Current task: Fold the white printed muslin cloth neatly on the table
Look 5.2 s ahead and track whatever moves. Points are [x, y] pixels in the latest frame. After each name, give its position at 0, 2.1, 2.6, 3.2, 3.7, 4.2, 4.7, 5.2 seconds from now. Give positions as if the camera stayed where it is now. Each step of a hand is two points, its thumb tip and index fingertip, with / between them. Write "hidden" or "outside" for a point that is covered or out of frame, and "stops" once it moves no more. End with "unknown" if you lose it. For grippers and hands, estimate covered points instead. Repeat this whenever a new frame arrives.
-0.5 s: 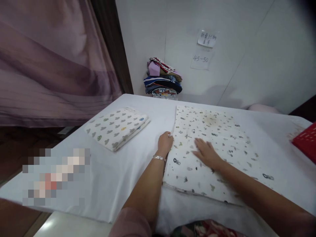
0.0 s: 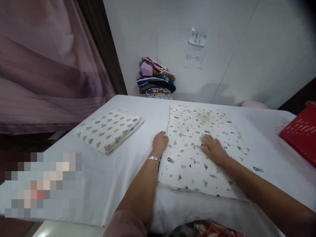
white muslin cloth with small mixed prints: [203, 140] [206, 143] [203, 140] [199, 141] [199, 143] [198, 142] [197, 139] [196, 139]
left hand: [165, 137]/[165, 134] [165, 138]/[165, 136] [169, 125]/[168, 125] [172, 117]/[172, 119] [173, 115]/[172, 119] [171, 116]/[169, 114] [170, 117]/[167, 115] unknown

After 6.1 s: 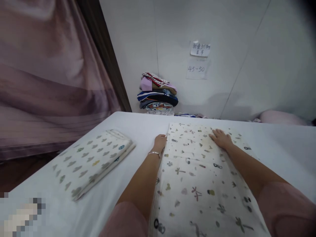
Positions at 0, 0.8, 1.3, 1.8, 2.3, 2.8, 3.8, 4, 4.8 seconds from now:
white muslin cloth with small mixed prints: [201, 168] [202, 168] [201, 166] [200, 165] [202, 165] [206, 168] [219, 194] [225, 203] [232, 211]
left hand: [167, 138]/[165, 136] [172, 131]/[170, 130] [169, 127]/[167, 126] [169, 128]/[167, 127] [178, 133]/[176, 129] [182, 143]/[178, 134] [161, 223]/[163, 198] outside/[153, 230] outside
right hand: [210, 134]/[212, 131] [184, 132]/[185, 128] [186, 130]/[188, 126] [199, 129]/[201, 126] [217, 134]/[218, 131] [242, 163]/[242, 155] outside outside outside

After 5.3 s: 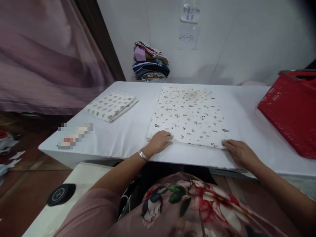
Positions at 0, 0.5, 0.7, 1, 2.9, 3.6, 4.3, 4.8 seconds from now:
left hand: [172, 143]/[173, 139] [165, 138]/[172, 136] [163, 135]/[169, 131] [163, 133]/[168, 130] [143, 122]/[148, 124] [162, 90]/[162, 90] [163, 93]/[162, 93] [162, 93]/[159, 90]
right hand: [231, 149]/[222, 144] [232, 146]/[221, 142] [233, 150]/[222, 142] [211, 150]/[207, 138] unknown

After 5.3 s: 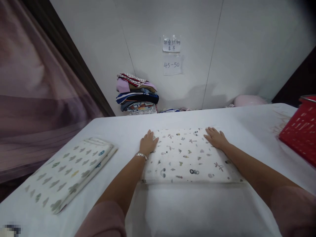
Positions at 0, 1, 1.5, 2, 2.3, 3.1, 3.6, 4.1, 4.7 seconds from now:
white muslin cloth with small mixed prints: [188, 154] [186, 155] [190, 155] [189, 174] [190, 184] [192, 185] [194, 183] [193, 180] [192, 176]
left hand: [157, 138]/[153, 132] [156, 147]/[152, 141] [146, 167]/[141, 168] [138, 186]/[131, 181] [137, 195]/[129, 185] [152, 192]/[145, 177] [149, 180]/[144, 168] [161, 152]/[160, 142] [154, 141]/[155, 135]
right hand: [205, 135]/[205, 130] [195, 141]/[194, 134] unknown

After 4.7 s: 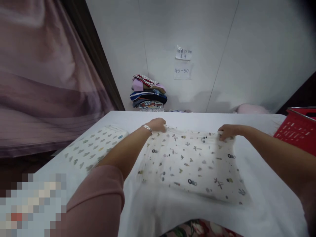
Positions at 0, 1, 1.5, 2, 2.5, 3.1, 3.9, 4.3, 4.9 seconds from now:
white muslin cloth with small mixed prints: [192, 161] [188, 152] [186, 152] [188, 152] [189, 154] [188, 153] stops
left hand: [164, 131]/[164, 127] [152, 174]/[157, 169] [168, 172]/[169, 167] [160, 168]/[163, 165] [155, 172]/[159, 169] [167, 168]/[172, 165] [169, 166]/[176, 164] [167, 164]/[175, 160] [173, 159]/[172, 149]
right hand: [221, 139]/[220, 136] [238, 177]/[229, 168] [238, 172]/[231, 168] [241, 175]/[233, 173] [237, 179]/[229, 172] [207, 172]/[201, 167] [205, 167]/[195, 162] [206, 167]/[194, 159] [196, 156]/[192, 148]

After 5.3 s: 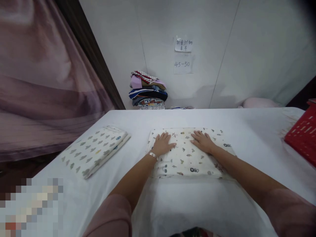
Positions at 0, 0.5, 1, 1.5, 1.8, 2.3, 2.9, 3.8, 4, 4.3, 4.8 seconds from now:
white muslin cloth with small mixed prints: [188, 151] [188, 151] [187, 150] [188, 149] [190, 149] [190, 151] [190, 150] [193, 156] [193, 155] [189, 154] [185, 150]
left hand: [175, 143]/[171, 135] [174, 138]/[171, 131] [165, 141]/[162, 133] [165, 141]/[163, 135] [176, 174]/[176, 163] [175, 169]/[178, 164] [173, 169]/[180, 164] [164, 175]/[165, 168] [164, 175]/[166, 168] [163, 175]/[165, 166] [162, 170]/[165, 163]
right hand: [191, 140]/[190, 134] [186, 136]/[185, 130] [204, 135]/[204, 130] [206, 137]/[205, 132] [208, 173]/[200, 164] [204, 172]/[197, 165] [205, 170]/[197, 164] [184, 176]/[180, 166] [175, 178]/[172, 165] [171, 180]/[167, 167] [208, 172]/[205, 159]

